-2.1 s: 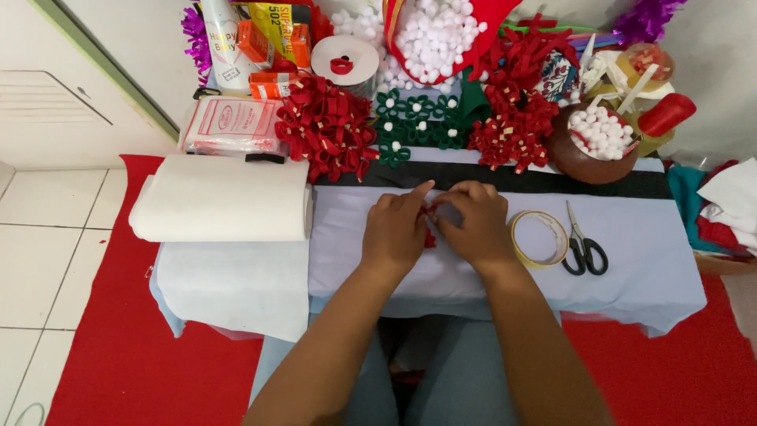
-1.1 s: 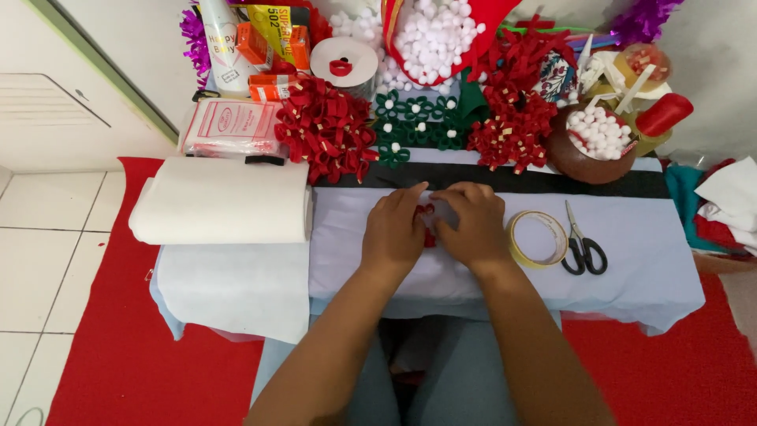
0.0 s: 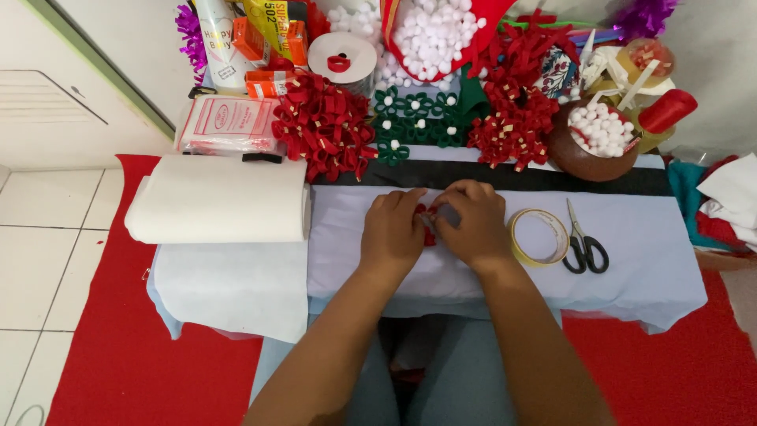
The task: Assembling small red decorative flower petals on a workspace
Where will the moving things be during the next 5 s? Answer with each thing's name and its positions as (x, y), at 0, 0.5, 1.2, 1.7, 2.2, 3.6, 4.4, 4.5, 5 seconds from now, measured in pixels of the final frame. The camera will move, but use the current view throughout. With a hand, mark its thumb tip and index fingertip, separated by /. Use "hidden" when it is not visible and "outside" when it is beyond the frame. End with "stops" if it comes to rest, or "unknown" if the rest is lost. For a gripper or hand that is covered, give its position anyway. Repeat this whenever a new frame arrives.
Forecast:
left hand: (414, 214)/(422, 192) (412, 212)/(423, 205) (414, 212)/(420, 209) (413, 213)/(417, 205) (413, 213)/(427, 200) stops
right hand: (440, 219)/(438, 208) (442, 216)/(439, 206) (446, 217)/(439, 202) (446, 210)/(437, 208) (448, 208)/(441, 202) (451, 200)/(449, 200) (449, 206)/(445, 209) (446, 212)/(443, 212) (441, 222)/(439, 223)

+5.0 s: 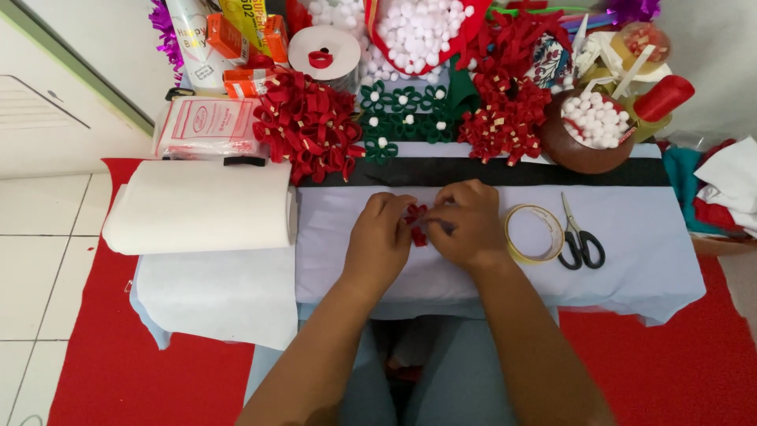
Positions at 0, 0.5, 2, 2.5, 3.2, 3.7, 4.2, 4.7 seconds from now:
small red felt petal: (419, 237) (419, 237) (419, 237) (418, 237) (428, 223) (426, 221) (422, 220) (419, 214)
left hand: (399, 220)/(411, 199) (399, 219)/(411, 200) (396, 222)/(408, 198) (393, 220)/(406, 197) (420, 231)/(431, 216) (428, 231)/(432, 212) (426, 227)/(425, 210) (427, 219)/(422, 208)
right hand: (431, 221)/(430, 222) (431, 221)/(427, 222) (434, 218)/(431, 217) (424, 251)/(428, 233) (430, 226)/(434, 223) (434, 215)/(430, 221) (436, 218)/(435, 212) (424, 224)/(426, 213)

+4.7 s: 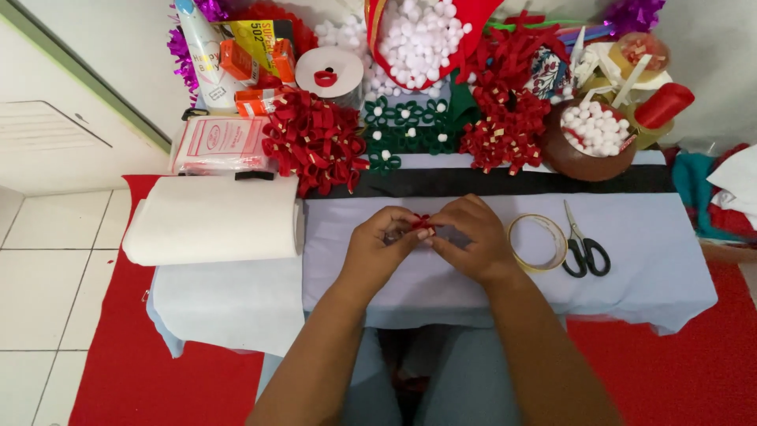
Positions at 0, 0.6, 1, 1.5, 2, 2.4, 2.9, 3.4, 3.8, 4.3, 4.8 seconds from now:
small red felt petal: (421, 225) (419, 224) (413, 223) (406, 220) (409, 225) (404, 222) stops
left hand: (428, 229)/(423, 219) (423, 229)/(420, 220) (421, 228)/(420, 220) (415, 224)/(411, 216) (414, 227)/(415, 218) (412, 225)/(411, 217) (404, 223)/(406, 217) stops

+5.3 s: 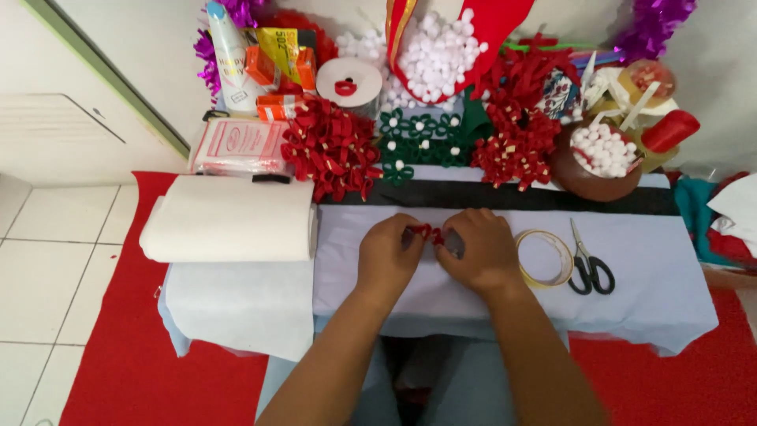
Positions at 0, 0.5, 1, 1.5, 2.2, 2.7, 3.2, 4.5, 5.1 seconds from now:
red felt looped flower: (435, 237) (438, 238) (438, 236) (438, 233) (443, 223) stops
left hand: (419, 234)/(420, 227) (423, 241)/(426, 234) (423, 239)/(426, 233) (428, 231)/(431, 227) (422, 224)/(426, 215) stops
right hand: (438, 247)/(447, 236) (438, 251)/(440, 227) (437, 251)/(434, 229) (441, 246)/(434, 232) (443, 246)/(443, 210) (452, 241)/(457, 229) (451, 235)/(455, 228) (453, 233)/(447, 220) (458, 225)/(454, 220)

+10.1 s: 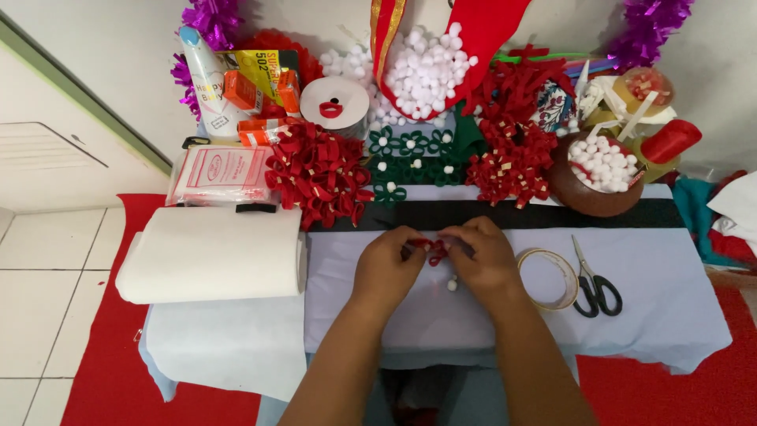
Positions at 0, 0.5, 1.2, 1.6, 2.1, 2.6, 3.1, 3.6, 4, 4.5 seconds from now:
left hand: (419, 247)/(422, 240) (417, 246)/(419, 235) (417, 256)/(421, 243) (420, 259)/(426, 246) (403, 248)/(414, 240) (411, 248)/(409, 234) (415, 255)/(418, 245) (424, 255)/(430, 248) (422, 257)/(428, 249) (435, 260)/(430, 240)

